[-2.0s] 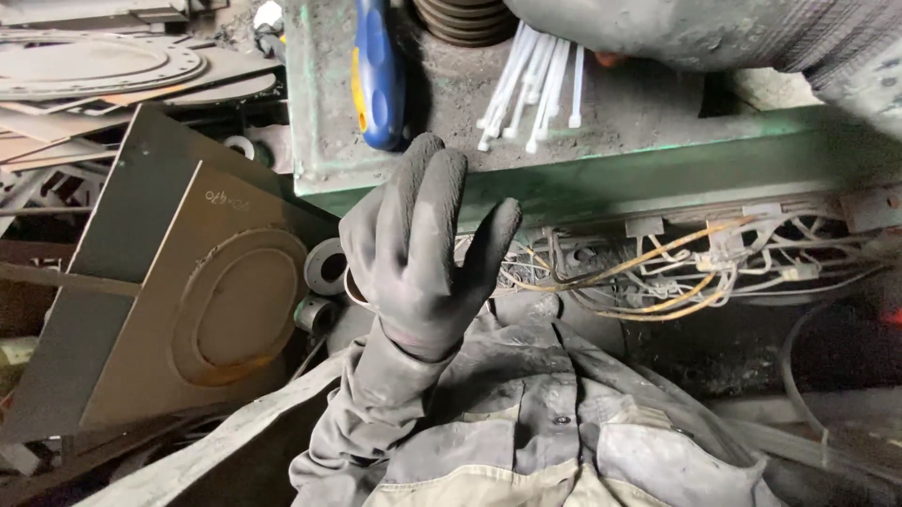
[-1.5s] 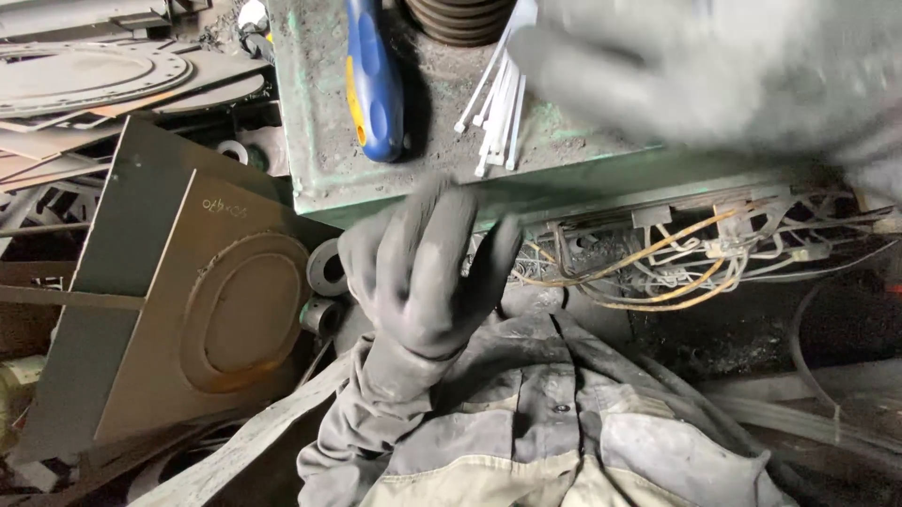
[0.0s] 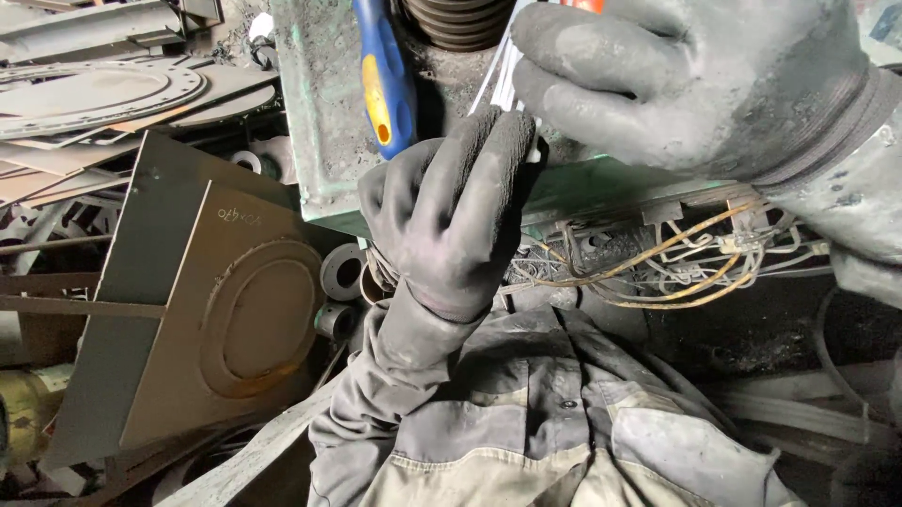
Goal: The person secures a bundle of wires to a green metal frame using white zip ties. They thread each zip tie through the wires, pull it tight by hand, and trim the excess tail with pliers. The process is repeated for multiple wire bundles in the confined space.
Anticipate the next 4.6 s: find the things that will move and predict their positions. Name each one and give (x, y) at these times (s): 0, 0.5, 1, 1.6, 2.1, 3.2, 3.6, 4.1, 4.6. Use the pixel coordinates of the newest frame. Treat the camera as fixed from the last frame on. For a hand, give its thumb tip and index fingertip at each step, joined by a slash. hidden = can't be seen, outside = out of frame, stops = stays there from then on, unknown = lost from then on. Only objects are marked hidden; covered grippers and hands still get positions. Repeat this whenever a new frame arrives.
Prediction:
pair of white zip ties: hidden hidden hidden (792, 300) (837, 270) (844, 261) (841, 268) (861, 262) (865, 269)
left hand: (517, 160)/(510, 120) (537, 160)/(496, 123) (645, 321)/(669, 297) (788, 308)/(796, 290) (843, 283)/(836, 264) (840, 273)/(844, 269) (830, 280)/(814, 257) (850, 272)/(848, 261) (852, 280)/(845, 268)

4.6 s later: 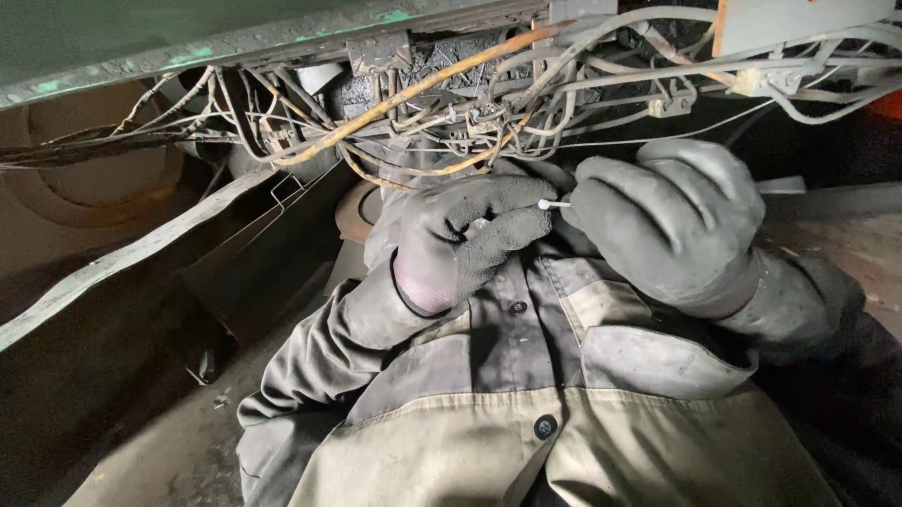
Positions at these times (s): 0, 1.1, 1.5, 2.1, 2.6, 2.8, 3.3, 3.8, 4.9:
pair of white zip ties: (561, 204) (549, 190) (548, 207) (520, 155) (506, 154) (504, 150) (507, 146) (547, 194) (562, 188)
left hand: (538, 221)/(548, 196) (515, 200)/(523, 176) (529, 215)/(533, 206) (465, 177)/(465, 150) (490, 175)/(497, 156) (497, 169)/(508, 160) stops
right hand: (572, 197)/(584, 186) (566, 203)/(565, 200) (562, 212)/(560, 204) (537, 165)/(536, 166) (527, 163)/(522, 158) (526, 158)/(522, 159) (523, 153)/(519, 146) (530, 168)/(523, 159) (560, 170)/(536, 165)

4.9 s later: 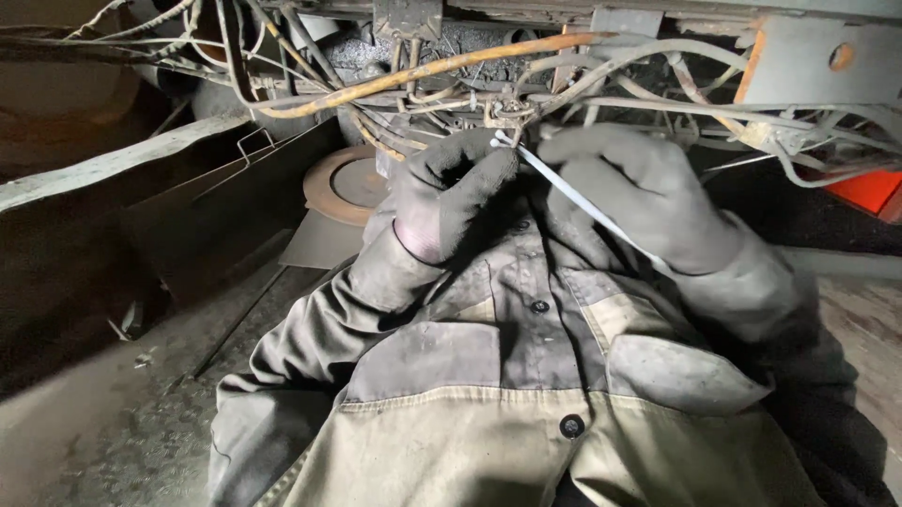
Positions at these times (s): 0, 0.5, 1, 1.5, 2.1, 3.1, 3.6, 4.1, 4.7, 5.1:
pair of white zip ties: (571, 194) (586, 239) (537, 173) (528, 167) (529, 162) (528, 159) (520, 157) (506, 143) (490, 145) (509, 160)
left hand: (508, 160)/(513, 153) (507, 159)/(511, 154) (509, 161)/(514, 143) (505, 162)/(508, 147) (507, 161)/(508, 140) (506, 162)/(505, 143) (506, 164)/(506, 142) (507, 170)/(503, 135) (492, 180)/(500, 142) (494, 176)/(511, 138)
right hand: (574, 176)/(550, 166) (579, 250)/(573, 234) (551, 217)/(551, 211) (549, 214)/(550, 210) (550, 195)/(552, 198) (550, 186)/(553, 192) (538, 188)/(540, 205) (521, 178)/(523, 169) (487, 155)/(465, 117) (484, 145)/(466, 138)

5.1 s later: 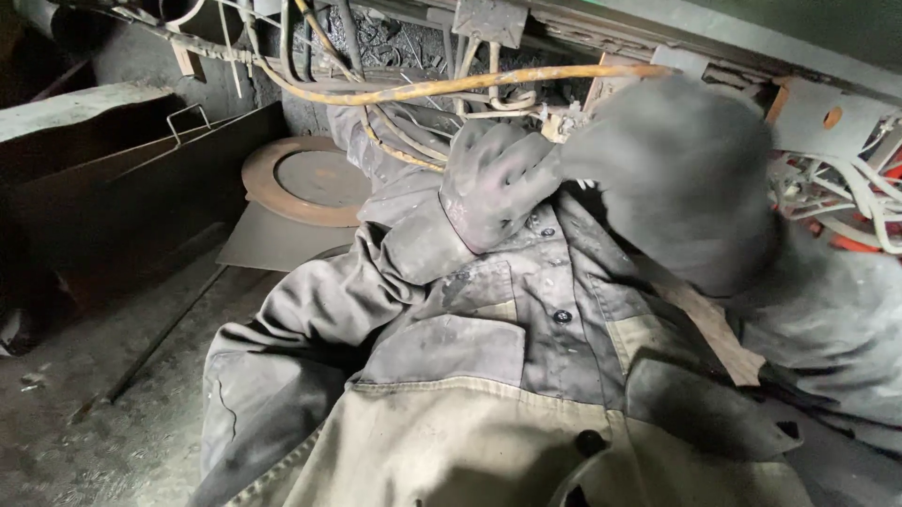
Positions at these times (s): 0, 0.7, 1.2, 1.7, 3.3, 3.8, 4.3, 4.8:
pair of white zip ties: (575, 178) (598, 207) (606, 218) (592, 236) (652, 233) stops
left hand: (537, 191)/(569, 158) (568, 174)/(571, 143) (588, 177)/(596, 161) (593, 179)/(580, 140) (542, 223)/(566, 181) (419, 223)/(459, 168) unknown

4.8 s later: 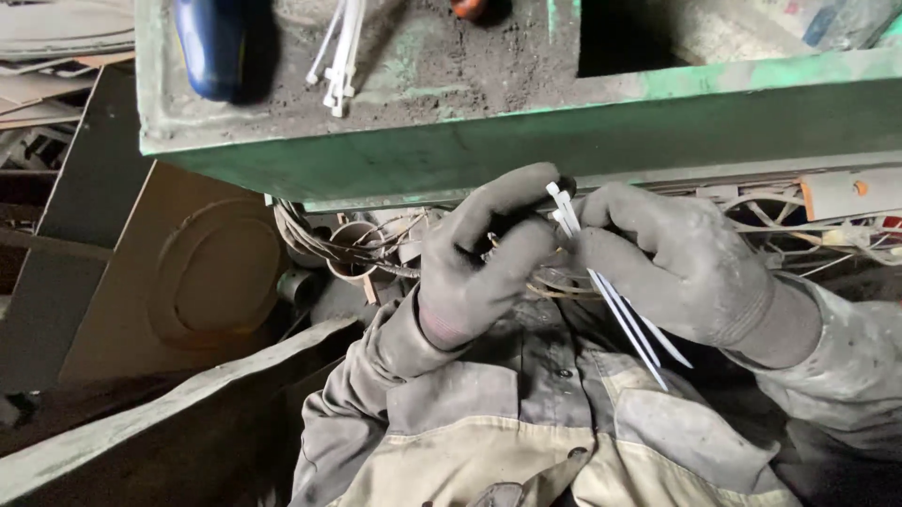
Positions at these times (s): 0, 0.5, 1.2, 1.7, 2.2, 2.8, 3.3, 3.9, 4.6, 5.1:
pair of white zip ties: (599, 279) (601, 256) (678, 270) (632, 257) (632, 259) (629, 259) (638, 260) (639, 272) (633, 271) (633, 278)
single white zip tie: (620, 303) (555, 207) (429, 20) (429, 20) hidden hidden hidden hidden hidden hidden
left hand: (541, 232)/(542, 181) outside (577, 179)/(579, 104) (605, 238)/(615, 231) (599, 244)/(609, 247) (606, 257)/(610, 250) (613, 261)/(614, 250) (617, 275)/(627, 253) (607, 269)/(610, 259) (608, 282)/(614, 268)
right hand: (585, 238)/(582, 232) (609, 221)/(592, 224) (681, 240)/(661, 245) (644, 274)/(639, 283) (645, 276)/(640, 275) (643, 274)/(641, 273) (652, 273)/(648, 272) (652, 291)/(653, 285) (644, 282)/(656, 269) (646, 293)/(654, 282)

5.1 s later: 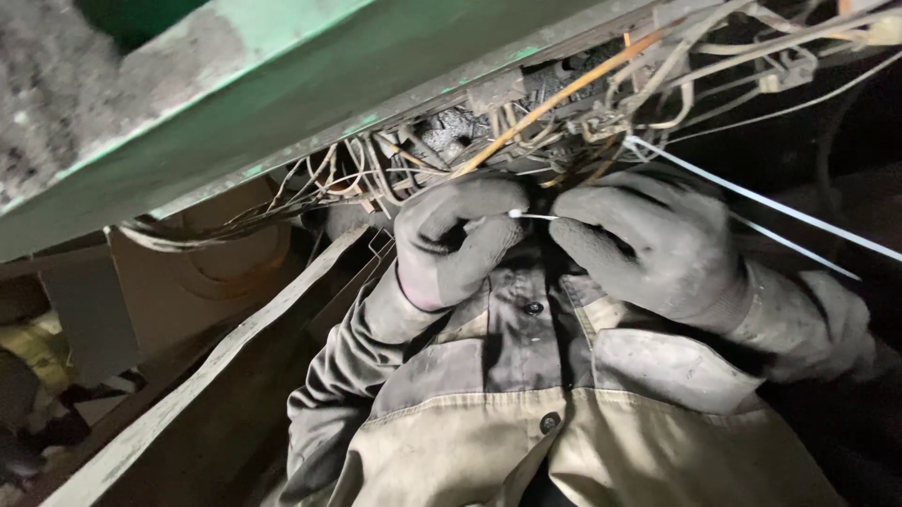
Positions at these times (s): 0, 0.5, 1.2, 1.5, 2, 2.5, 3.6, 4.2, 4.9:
pair of white zip ties: (538, 217) (610, 225) (683, 99) (692, 74) (651, 90) (609, 94) (647, 117) (625, 107) (631, 111)
left hand: (507, 228)/(512, 208) (572, 226)/(573, 188) (608, 208)/(635, 159) (628, 160)/(600, 114) (619, 142)/(557, 92) (609, 140)/(576, 85) (606, 137)/(613, 106) (598, 131)/(619, 110) (607, 116)/(632, 142)
right hand: (558, 232)/(563, 220) (629, 251)/(631, 232) (703, 101)/(712, 98) (702, 89)/(711, 82) (688, 95)/(685, 98) (629, 94)/(648, 101) (685, 139)/(673, 103) (662, 146)/(660, 143) (663, 128)/(652, 132)

